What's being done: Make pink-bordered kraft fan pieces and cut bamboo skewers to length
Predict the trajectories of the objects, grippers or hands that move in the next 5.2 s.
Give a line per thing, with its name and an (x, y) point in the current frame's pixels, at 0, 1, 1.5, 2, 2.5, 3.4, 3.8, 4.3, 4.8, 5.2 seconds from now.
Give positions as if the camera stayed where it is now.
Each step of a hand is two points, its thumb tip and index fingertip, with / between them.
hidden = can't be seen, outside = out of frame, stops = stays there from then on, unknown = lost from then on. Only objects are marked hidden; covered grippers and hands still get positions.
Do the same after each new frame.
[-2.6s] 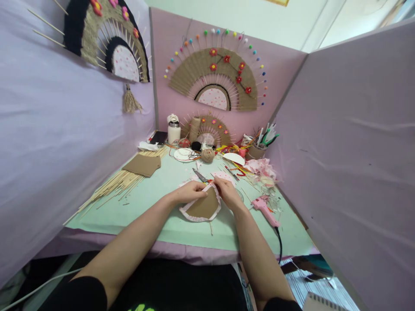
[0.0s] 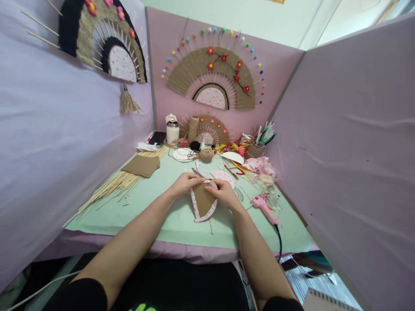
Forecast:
pink-bordered kraft fan piece: (203, 200) (207, 199) (206, 195) (206, 185) (208, 187) (210, 189) (210, 190) (210, 190) (211, 182) (208, 176)
left hand: (206, 180)/(203, 183) (206, 182)/(207, 184) (204, 174)/(204, 181) (199, 168)/(200, 174) (204, 184)/(207, 174) (206, 183)/(210, 175) (207, 183)/(210, 177) (207, 184)/(209, 176) (205, 183)/(207, 176) (203, 181)/(204, 171)
right hand: (206, 187)/(207, 190) (209, 185)/(203, 179) (208, 186)/(203, 182) (213, 179)/(212, 173) (213, 181)/(211, 177) (215, 181)/(211, 175) (216, 181)/(212, 178) (214, 181)/(212, 182) (226, 175)/(226, 164) (264, 199)/(265, 194)

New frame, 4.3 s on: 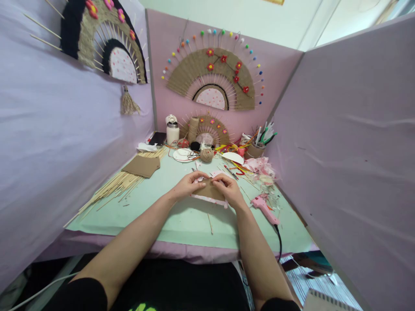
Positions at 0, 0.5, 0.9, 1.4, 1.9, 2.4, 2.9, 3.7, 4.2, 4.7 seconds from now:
pink-bordered kraft fan piece: (209, 190) (210, 182) (207, 176) (207, 174) (208, 174) (209, 176) (208, 179) (207, 180) stops
pink hot glue gun: (263, 207) (263, 207) (263, 207) (264, 203) (270, 187) (222, 186) stops
left hand: (207, 185)/(209, 176) (205, 184)/(207, 177) (203, 181)/(203, 171) (203, 180)/(201, 169) (203, 180)/(204, 172) (205, 184)/(208, 174) (207, 185)/(209, 177) stops
right hand: (214, 182)/(212, 182) (225, 175)/(226, 164) (263, 199)/(265, 194) (260, 206)/(266, 204) (263, 195)/(253, 190) (224, 194)/(215, 197) (221, 196)/(213, 199) (223, 195)/(215, 198) (222, 194)/(215, 200) (223, 193)/(218, 201)

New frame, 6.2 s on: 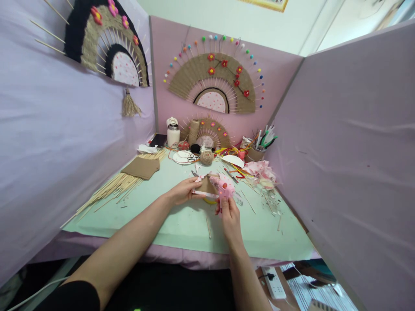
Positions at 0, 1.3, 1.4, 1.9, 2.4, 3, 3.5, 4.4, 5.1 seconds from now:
pink hot glue gun: (223, 188) (227, 189) (228, 189) (230, 189) (232, 189) (231, 189) (231, 189) (257, 188) (268, 211)
right hand: (223, 196)/(220, 205) (228, 196)/(222, 201) (229, 196)/(222, 202) (231, 197)/(225, 202) (232, 197)/(226, 203) (230, 197)/(226, 204) (230, 197)/(227, 204) (256, 196)/(256, 193) (227, 186)/(224, 173)

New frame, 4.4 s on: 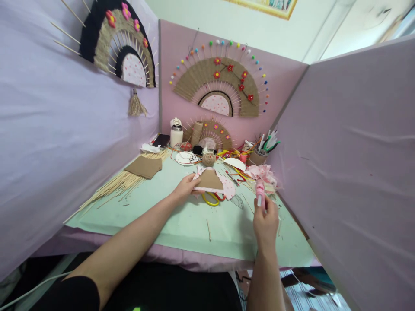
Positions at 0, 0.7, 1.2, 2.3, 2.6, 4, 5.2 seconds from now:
pink-bordered kraft fan piece: (209, 180) (214, 187) (214, 197) (214, 197) (214, 198) (213, 201) (212, 213)
pink hot glue gun: (260, 192) (272, 214) stops
left hand: (203, 179)/(202, 179) (207, 186)/(209, 180) (205, 198)/(212, 183) (205, 198)/(213, 183) (205, 199)/(214, 184) (205, 199)/(210, 187) (207, 203)/(210, 198)
right hand: (258, 200)/(258, 197) (229, 189)/(226, 175) (222, 200)/(216, 183) (230, 189)/(225, 175) (238, 177)/(234, 185) (220, 188)/(220, 197) (213, 195)/(215, 201)

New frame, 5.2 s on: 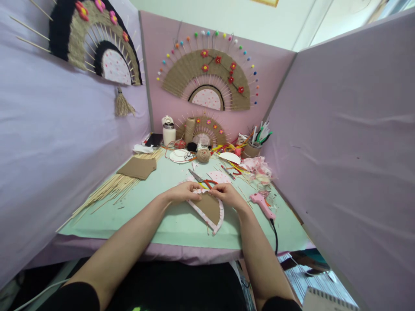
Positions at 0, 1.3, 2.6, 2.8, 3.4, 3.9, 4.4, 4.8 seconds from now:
pink-bordered kraft fan piece: (208, 208) (208, 215) (206, 191) (206, 188) (204, 191) (205, 185) (207, 180) (205, 180)
left hand: (203, 199)/(205, 194) (203, 204)/(202, 201) (202, 180)/(202, 186) (201, 178)/(200, 185) (202, 180)/(202, 186) (199, 175)/(201, 182) (198, 175)/(201, 179) (198, 173)/(200, 177)
right hand: (208, 191)/(211, 196) (202, 194)/(212, 200) (221, 176)/(217, 191) (217, 178)/(219, 189) (216, 178)/(215, 190) (216, 178)/(219, 189) (223, 174)/(223, 189) (220, 176)/(221, 189)

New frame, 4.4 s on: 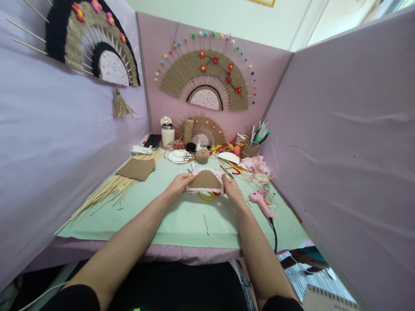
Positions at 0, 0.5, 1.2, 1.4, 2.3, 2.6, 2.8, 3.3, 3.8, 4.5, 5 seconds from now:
pink-bordered kraft fan piece: (206, 181) (204, 180) (209, 174) (209, 172) (204, 181) (201, 177) (202, 179) (206, 196) (205, 197) (204, 188) (204, 183)
left hand: (197, 175)/(200, 179) (197, 173)/(199, 177) (198, 174)/(201, 181) (198, 175)/(202, 184) (195, 173)/(198, 182) (193, 170)/(197, 177) (194, 171)/(198, 178) (205, 193)/(204, 194) (205, 187)/(204, 194) (202, 180)/(204, 185) (201, 182)/(203, 182)
right hand: (222, 174)/(223, 189) (219, 176)/(220, 189) (223, 174)/(221, 186) (225, 172)/(223, 184) (218, 177)/(220, 189) (225, 173)/(218, 184) (218, 177)/(218, 186) (212, 182)/(212, 189) (210, 184)/(211, 190) (215, 178)/(217, 186) (218, 176)/(220, 187)

